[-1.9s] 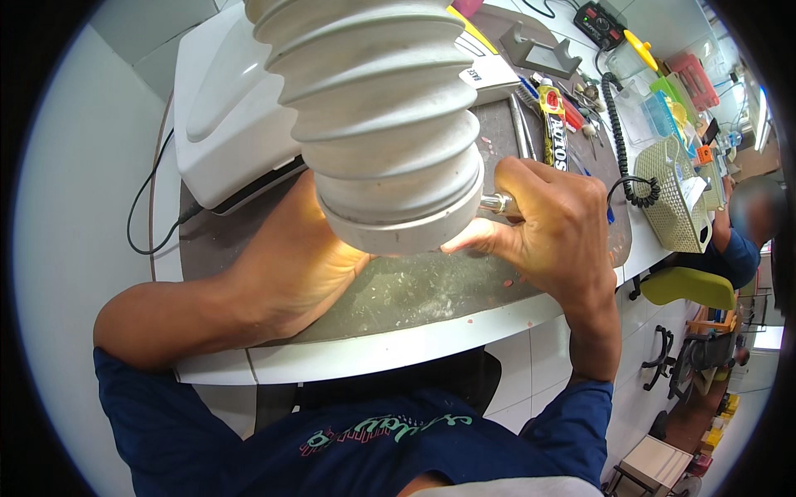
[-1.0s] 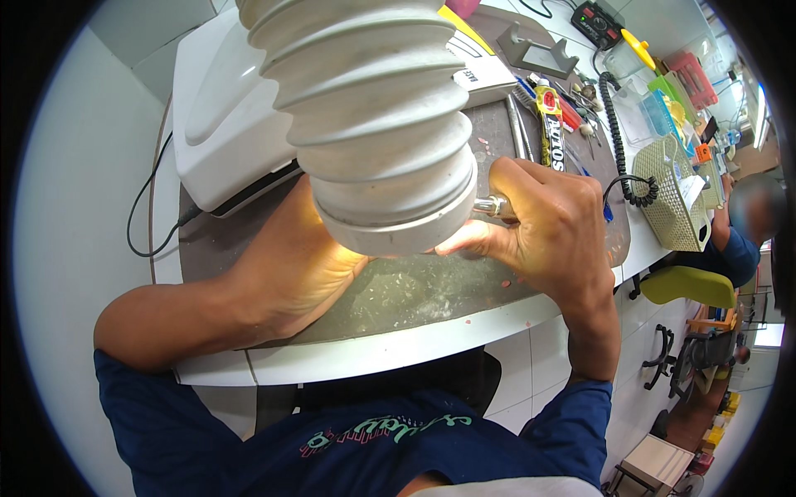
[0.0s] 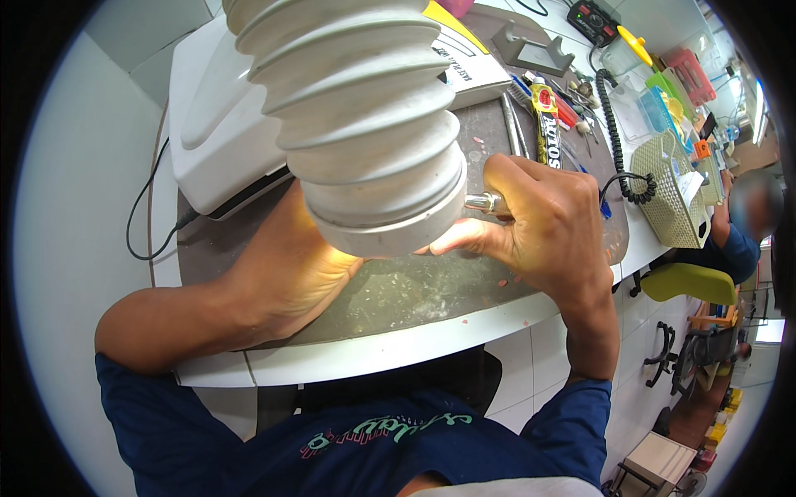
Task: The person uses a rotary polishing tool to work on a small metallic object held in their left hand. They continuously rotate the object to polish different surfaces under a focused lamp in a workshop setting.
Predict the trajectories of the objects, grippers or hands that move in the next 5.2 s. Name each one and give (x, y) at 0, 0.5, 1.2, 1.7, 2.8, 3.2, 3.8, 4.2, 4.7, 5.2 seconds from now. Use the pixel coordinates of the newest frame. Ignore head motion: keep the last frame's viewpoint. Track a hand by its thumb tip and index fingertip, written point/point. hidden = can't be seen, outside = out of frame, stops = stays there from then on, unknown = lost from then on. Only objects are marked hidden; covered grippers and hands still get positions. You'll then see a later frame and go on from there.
left hand: (405, 216)/(416, 178) (395, 213)/(413, 177) (408, 226)/(423, 177) (410, 227)/(419, 179) (407, 235)/(418, 181) (405, 231)/(418, 181) (418, 233)/(424, 183) (420, 237)/(427, 179) (420, 235)/(434, 197) (423, 229)/(436, 203)

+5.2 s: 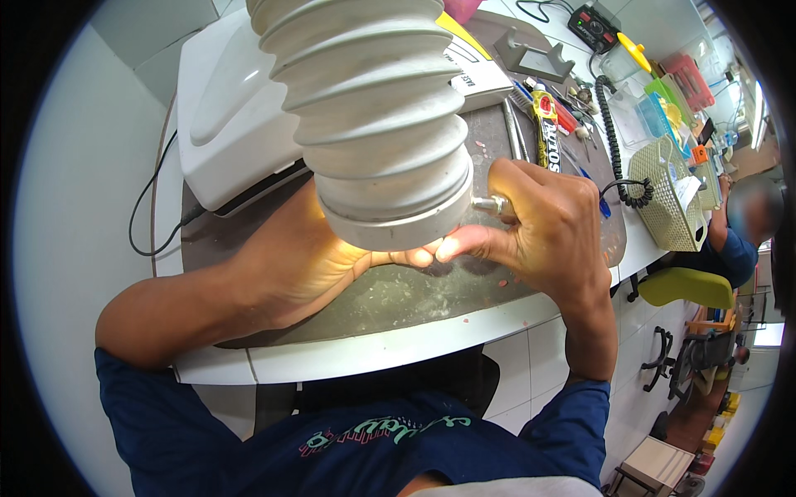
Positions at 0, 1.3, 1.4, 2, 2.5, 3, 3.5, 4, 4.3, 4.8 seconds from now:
rotary polishing handpiece: (498, 206) (506, 210) (506, 211) (501, 219) (515, 205) (504, 207) (500, 216) (517, 205) (514, 206) (510, 208)
left hand: (426, 227)/(439, 203) (429, 216)/(450, 183) (428, 216)/(450, 184) (435, 232)/(452, 192) (426, 222)/(438, 188) (422, 226)/(427, 190) (425, 235)/(428, 189) (419, 218)/(431, 189) (424, 233)/(428, 203) (416, 229)/(425, 193)
right hand: (433, 260)/(514, 214) (442, 256)/(521, 215) (441, 256)/(521, 216) (440, 264)/(515, 214) (451, 251)/(527, 210) (439, 255)/(516, 212) (440, 257)/(514, 214) (451, 250)/(525, 209) (450, 234)/(522, 209) (446, 245)/(521, 211)

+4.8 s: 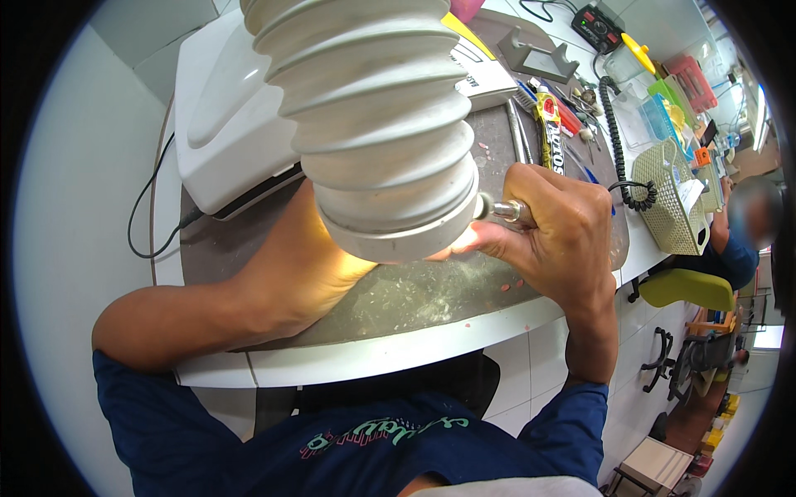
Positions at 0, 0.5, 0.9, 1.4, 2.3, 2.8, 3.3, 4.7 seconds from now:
left hand: (418, 233)/(428, 195) (424, 234)/(444, 198) (415, 225)/(432, 199) (417, 222)/(433, 202) (427, 225)/(445, 197) stops
right hand: (448, 248)/(524, 215) (445, 261)/(527, 220) (439, 263)/(523, 218) (439, 264)/(522, 219) (442, 258)/(522, 216) (444, 253)/(524, 212) stops

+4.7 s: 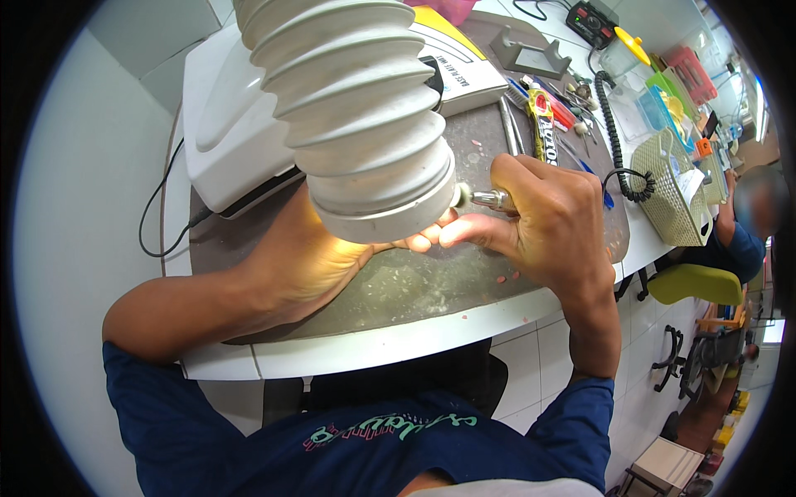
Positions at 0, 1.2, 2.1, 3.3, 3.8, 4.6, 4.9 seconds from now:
rotary polishing handpiece: (498, 199) (505, 195) (507, 277) (519, 221) (505, 206) (496, 218) (497, 212)
left hand: (420, 216)/(436, 187) (410, 210)/(432, 185) (427, 224)/(434, 198) (434, 232)/(430, 211) (434, 252)/(439, 199) (429, 245)/(437, 210) (430, 238)/(436, 208)
right hand: (437, 245)/(516, 207) (443, 236)/(520, 203) (465, 238)/(470, 204) (448, 247)/(519, 217) (439, 256)/(517, 214) (434, 265)/(512, 215) (439, 264)/(517, 216)

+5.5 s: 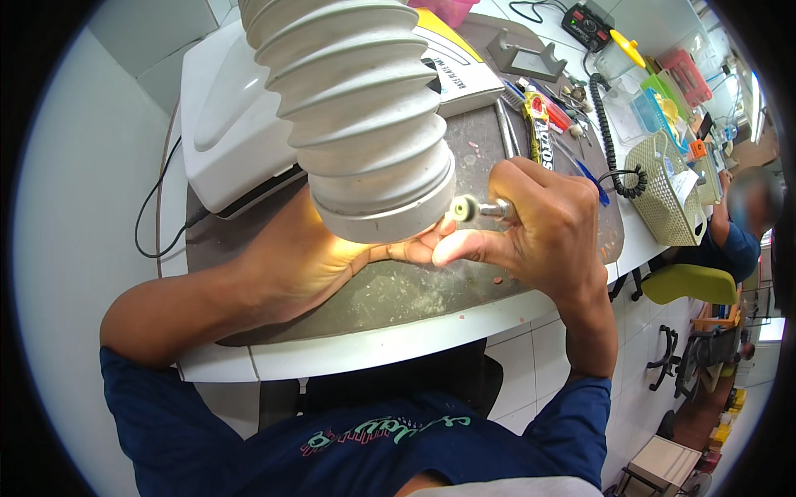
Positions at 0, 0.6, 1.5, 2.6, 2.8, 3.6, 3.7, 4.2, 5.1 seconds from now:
rotary polishing handpiece: (501, 210) (489, 226) (492, 222) (494, 213) (493, 225) (492, 223) (489, 226) (510, 200) (490, 216)
left hand: (423, 222)/(436, 186) (418, 229)/(434, 192) (419, 228)/(437, 192) (426, 232)/(438, 201) (428, 240)/(438, 205) (424, 230)/(437, 197) (421, 225)/(434, 190) (421, 230)/(431, 197) (423, 247)/(414, 199)

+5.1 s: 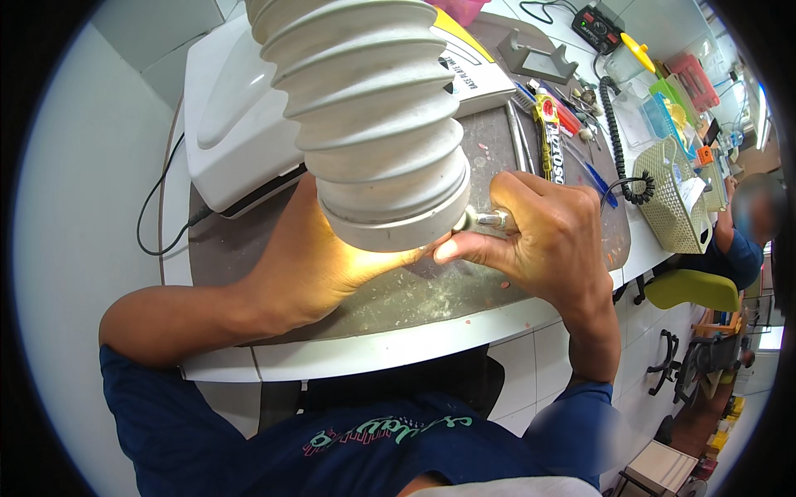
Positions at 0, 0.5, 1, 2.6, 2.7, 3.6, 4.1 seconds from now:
rotary polishing handpiece: (500, 220) (516, 214) (504, 212) (500, 210) (501, 214) (498, 217) (502, 208)
left hand: (432, 250)/(424, 200) (439, 252)/(431, 206) (433, 240)/(425, 205) (440, 260)/(430, 206) (442, 261)/(432, 206) (427, 227)/(436, 185) (428, 231)/(438, 187)
right hand: (436, 261)/(516, 227) (451, 245)/(524, 213) (440, 254)/(513, 216) stops

